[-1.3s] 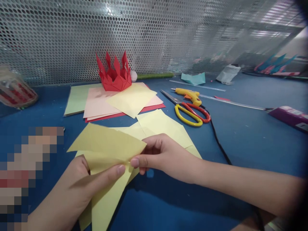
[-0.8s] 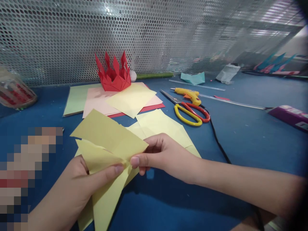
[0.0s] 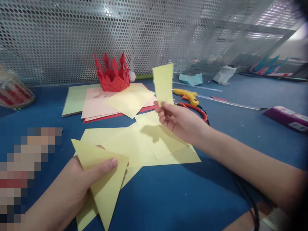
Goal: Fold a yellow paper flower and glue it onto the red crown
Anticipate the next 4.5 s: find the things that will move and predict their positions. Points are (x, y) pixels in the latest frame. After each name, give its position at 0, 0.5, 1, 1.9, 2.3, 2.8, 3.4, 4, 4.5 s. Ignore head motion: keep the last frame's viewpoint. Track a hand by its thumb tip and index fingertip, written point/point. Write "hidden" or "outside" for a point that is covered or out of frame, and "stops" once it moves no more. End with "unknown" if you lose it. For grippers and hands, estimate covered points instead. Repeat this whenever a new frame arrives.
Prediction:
yellow folded paper sheet: (106, 176) (99, 174) (100, 174) (99, 173) (99, 174) (103, 170) (103, 172) (120, 181) (121, 162)
narrow yellow paper strip: (164, 85) (169, 94) (177, 88) (184, 92) (177, 99) (173, 99) stops
red and yellow scissors: (187, 108) (187, 108) (188, 112) (205, 113) (206, 113) (202, 108) stops
yellow hot glue gun: (187, 96) (187, 96) (191, 92) (192, 91) (190, 93) stops
left hand: (123, 156)/(119, 152) (114, 156)/(115, 152) (116, 158)/(114, 153) (114, 159)/(106, 147) (113, 148)/(111, 139) (117, 155)/(119, 146) (120, 164)/(112, 137) (114, 169)/(106, 178) (116, 186)/(126, 176)
right hand: (160, 103)/(156, 104) (174, 101)/(166, 99) (174, 93)/(169, 97) (181, 95)/(181, 95) (181, 104)/(181, 106) (153, 114)/(157, 119) (127, 166)/(134, 169) (163, 197)/(168, 196) (155, 178)/(162, 188)

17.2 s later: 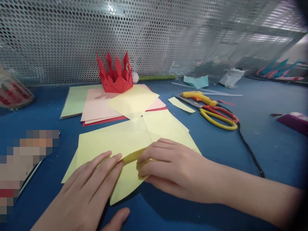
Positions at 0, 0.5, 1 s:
left hand: (120, 202)/(126, 165) (121, 196)/(128, 171) (115, 194)/(128, 167)
right hand: (143, 175)/(141, 179) (144, 177)/(143, 184) (144, 172)/(135, 172)

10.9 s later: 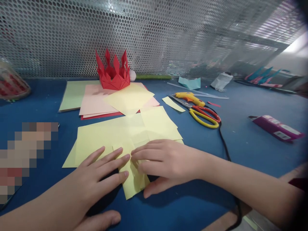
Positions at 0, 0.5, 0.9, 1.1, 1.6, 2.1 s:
left hand: (118, 206)/(132, 176) outside/(136, 184) outside/(134, 189) outside/(138, 192) outside/(137, 195) outside/(138, 188)
right hand: (139, 197)/(142, 174) (142, 197)/(140, 176) (147, 198)/(139, 179) (145, 201)/(135, 177) (136, 218)/(118, 178) (148, 207)/(123, 181)

